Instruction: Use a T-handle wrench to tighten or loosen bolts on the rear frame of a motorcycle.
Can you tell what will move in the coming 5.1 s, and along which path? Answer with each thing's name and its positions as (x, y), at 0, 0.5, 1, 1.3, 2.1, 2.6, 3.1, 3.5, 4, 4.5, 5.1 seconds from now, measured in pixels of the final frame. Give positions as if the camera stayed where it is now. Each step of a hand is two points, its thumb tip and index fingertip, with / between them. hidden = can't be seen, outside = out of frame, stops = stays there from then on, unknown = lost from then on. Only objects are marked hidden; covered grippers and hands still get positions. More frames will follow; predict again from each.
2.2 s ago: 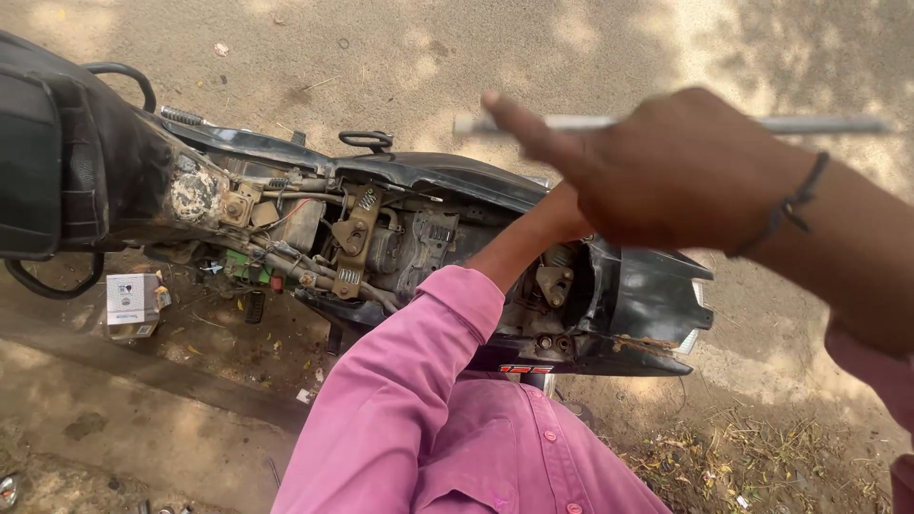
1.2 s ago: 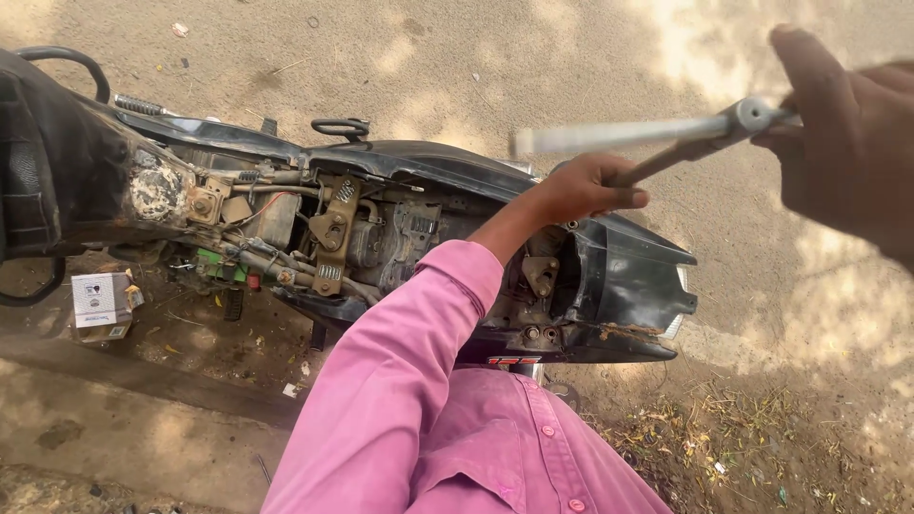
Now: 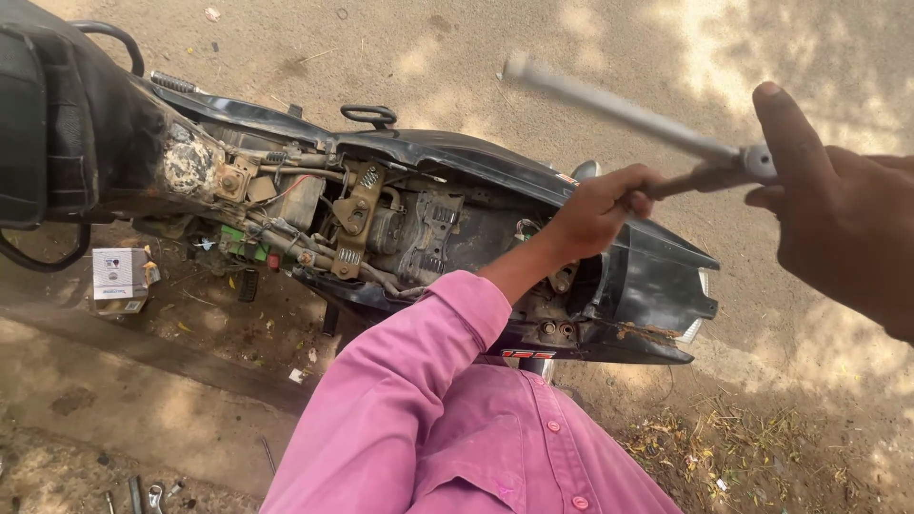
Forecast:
silver T-handle socket wrench: (754, 163) (691, 103) (627, 113) (701, 170) (731, 136) (711, 137) (702, 157) (670, 144) (772, 145) (771, 192) (623, 101)
left hand: (654, 198)/(661, 195) (619, 163)/(627, 192) (586, 166)/(609, 193) (634, 160)/(629, 189) (616, 175)/(635, 128) (577, 108)/(607, 147) (635, 5)/outside outside (843, 62)/(873, 40) (876, 71)/(868, 78) (560, 135)/(573, 155)
right hand: (748, 189)/(758, 118) (781, 240)/(793, 194) (616, 288)/(538, 236) (639, 281)/(581, 176) (622, 122)/(674, 139) (775, 137)/(827, 124) (797, 259)/(824, 250) (600, 364)/(623, 303) (694, 290)/(719, 253) (681, 311)/(704, 289) (690, 166)/(681, 95)

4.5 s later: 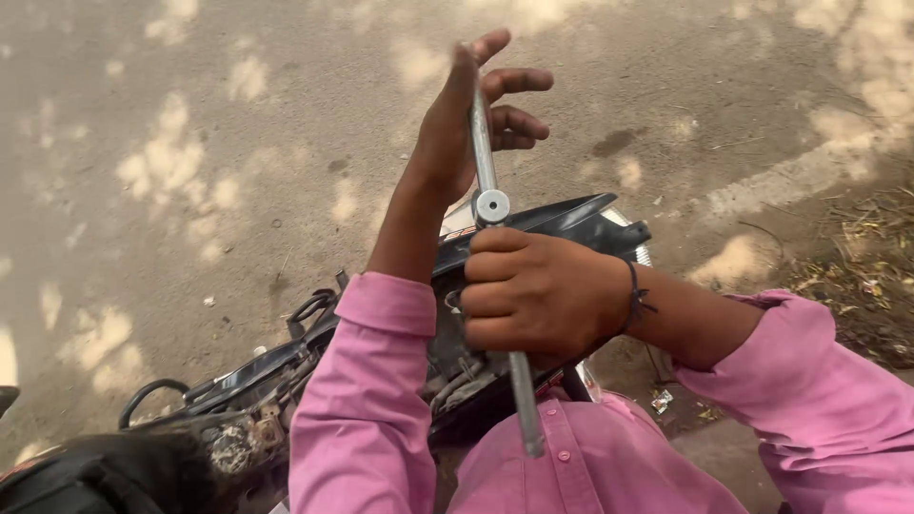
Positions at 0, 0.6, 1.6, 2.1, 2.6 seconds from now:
silver T-handle socket wrench: (491, 207) (382, 211) (378, 233) (402, 249) (407, 212)
left hand: (473, 75)/(506, 46) (392, 240)/(423, 234) (292, 313)/(306, 294) (289, 201)/(267, 180) (266, 156)/(215, 178)
right hand: (499, 351)/(495, 326) (422, 246)/(360, 228) (400, 190)/(426, 171) (451, 235)/(470, 215) (517, 241)/(502, 203)

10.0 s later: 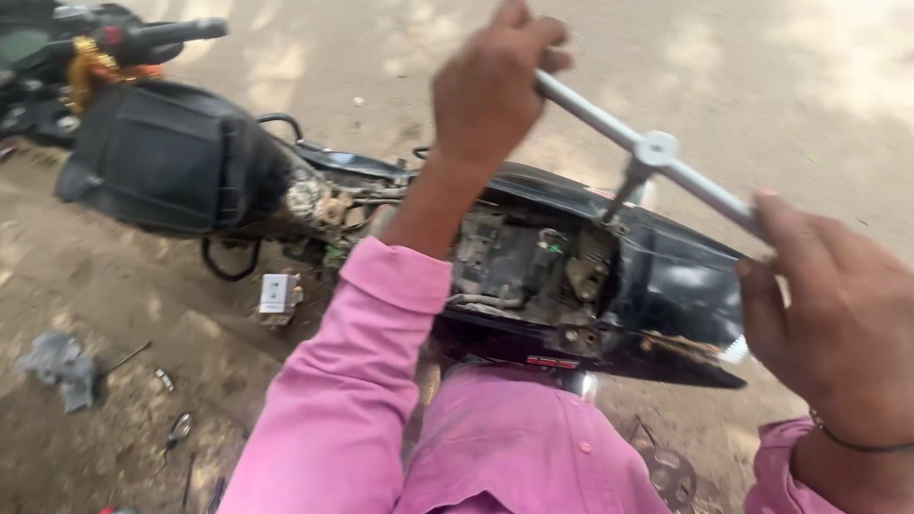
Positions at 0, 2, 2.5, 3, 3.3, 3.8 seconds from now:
silver T-handle socket wrench: (654, 151) hidden (643, 90) (626, 113) (630, 123) (557, 110)

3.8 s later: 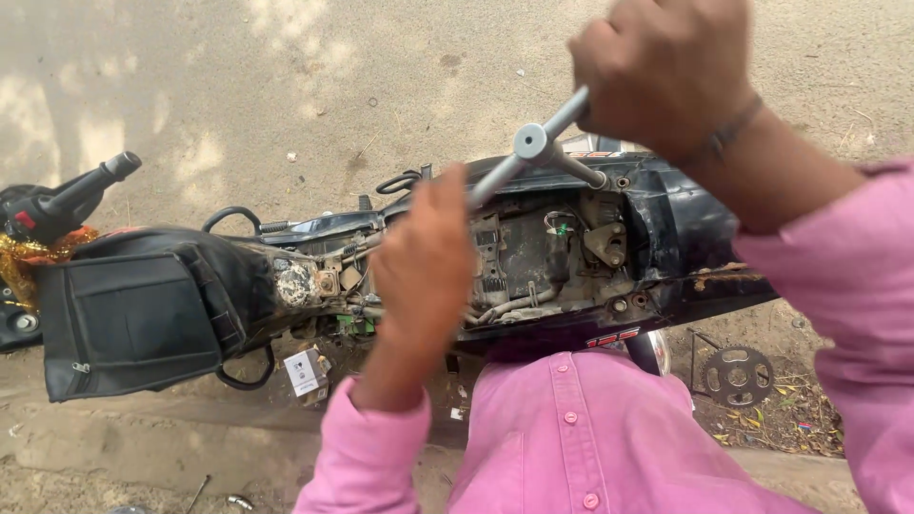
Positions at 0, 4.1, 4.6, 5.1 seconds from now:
silver T-handle socket wrench: (531, 143) (621, 98) (632, 151) (693, 93)
left hand: (467, 218)/(470, 185) (521, 94)/(522, 80) unknown

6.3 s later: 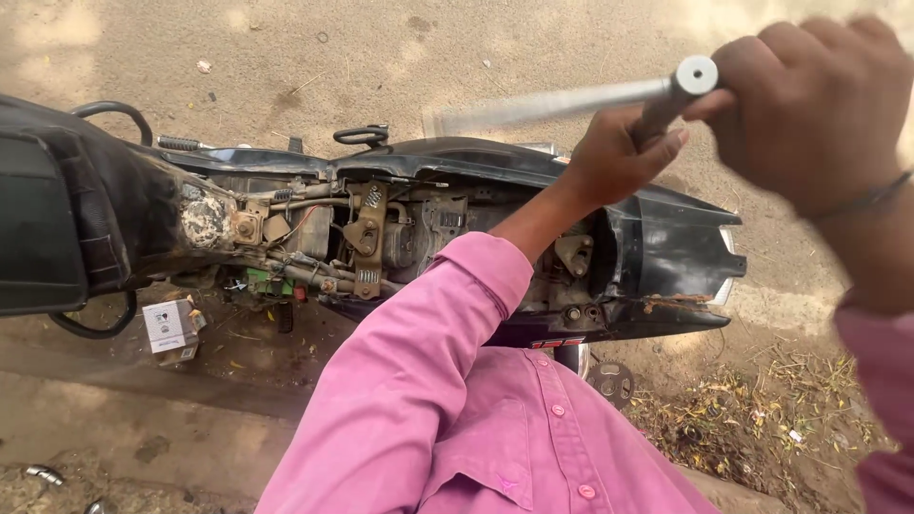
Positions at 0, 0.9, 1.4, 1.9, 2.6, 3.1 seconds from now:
silver T-handle socket wrench: (693, 80) (685, 111) (731, 126) (735, 134) (652, 170) (779, 289)
left hand: (688, 142)/(658, 162) (588, 43)/(652, 71) (712, 43)/outside (717, 56)/(747, 25) (630, 182)/(653, 184) (751, 305)/(718, 282)
right hand: (688, 93)/(758, 98) (708, 124)/(749, 157) (724, 165)/(776, 150) (890, 209)/(857, 166) (728, 215)/(721, 191) (786, 328)/(801, 275)

